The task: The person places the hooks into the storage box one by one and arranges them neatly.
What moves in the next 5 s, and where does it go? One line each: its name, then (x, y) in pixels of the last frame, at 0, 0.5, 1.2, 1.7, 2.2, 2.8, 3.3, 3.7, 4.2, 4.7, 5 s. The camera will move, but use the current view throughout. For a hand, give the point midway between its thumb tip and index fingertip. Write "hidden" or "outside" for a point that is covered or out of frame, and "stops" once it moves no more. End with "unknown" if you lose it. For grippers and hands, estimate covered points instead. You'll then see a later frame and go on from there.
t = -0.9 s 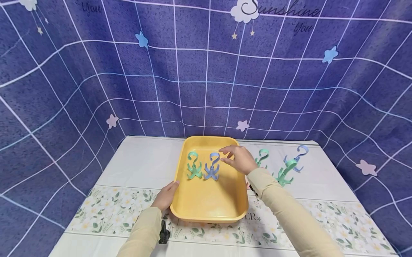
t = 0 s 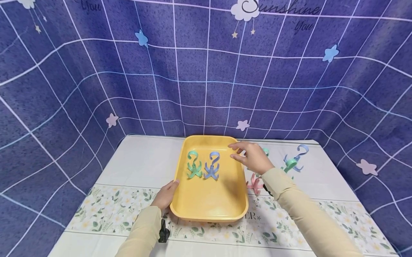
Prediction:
pink plastic claw hook: (255, 183) (255, 183) (255, 183) (255, 183) (255, 183) (259, 180) (259, 180) (259, 180) stops
right hand: (226, 151) (235, 149) (247, 152) (252, 158) (254, 164) (255, 169) (258, 171) (258, 170) (257, 169) (257, 166) (258, 164)

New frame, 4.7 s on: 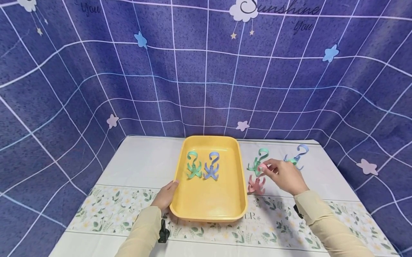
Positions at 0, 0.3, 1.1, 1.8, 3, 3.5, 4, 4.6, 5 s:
pink plastic claw hook: (258, 181) (259, 179) (256, 171) (244, 171) (222, 174) (216, 177) (209, 177) (201, 181) (198, 183)
right hand: (257, 167) (258, 164) (255, 158) (242, 157) (219, 159) (213, 162) (205, 165) (196, 170) (193, 172)

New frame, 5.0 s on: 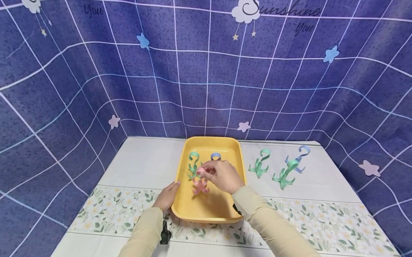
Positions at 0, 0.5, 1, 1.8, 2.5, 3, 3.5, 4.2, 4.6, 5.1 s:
right hand: (195, 172) (191, 172) (189, 171) (187, 171) (187, 169) (187, 169) (192, 169) (202, 167) (209, 165) (219, 162)

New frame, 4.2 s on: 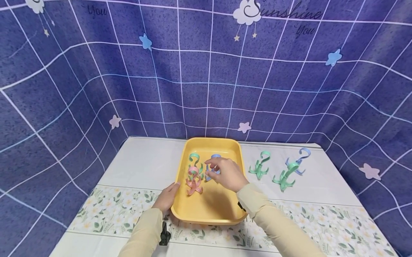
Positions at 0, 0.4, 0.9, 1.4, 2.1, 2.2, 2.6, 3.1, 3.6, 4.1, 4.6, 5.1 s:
right hand: (201, 168) (208, 166) (219, 162) (232, 159) (248, 156) (249, 156) (259, 157) (273, 155) (284, 154) (291, 157) (289, 164) (285, 165)

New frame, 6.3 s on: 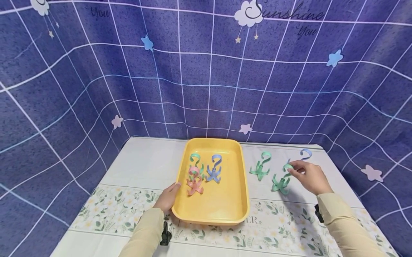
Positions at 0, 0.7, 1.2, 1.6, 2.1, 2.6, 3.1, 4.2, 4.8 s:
green plastic claw hook: (282, 181) (277, 174) (266, 171) (257, 172) (251, 175) (244, 176) (234, 178) (222, 183) (216, 184)
right hand: (284, 167) (279, 160) (268, 156) (259, 158) (251, 160) (242, 162) (234, 164) (219, 170) (213, 172)

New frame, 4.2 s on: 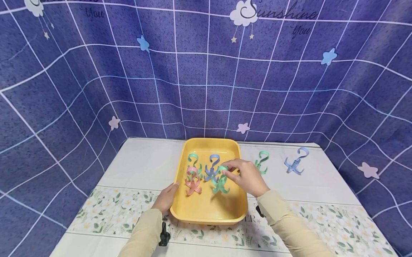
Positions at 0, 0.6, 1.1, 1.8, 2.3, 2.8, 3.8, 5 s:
green plastic claw hook: (221, 182) (215, 183) (213, 184) stops
right hand: (218, 169) (212, 171) (209, 172) (207, 174) (207, 174) (209, 174) (222, 171) (240, 166)

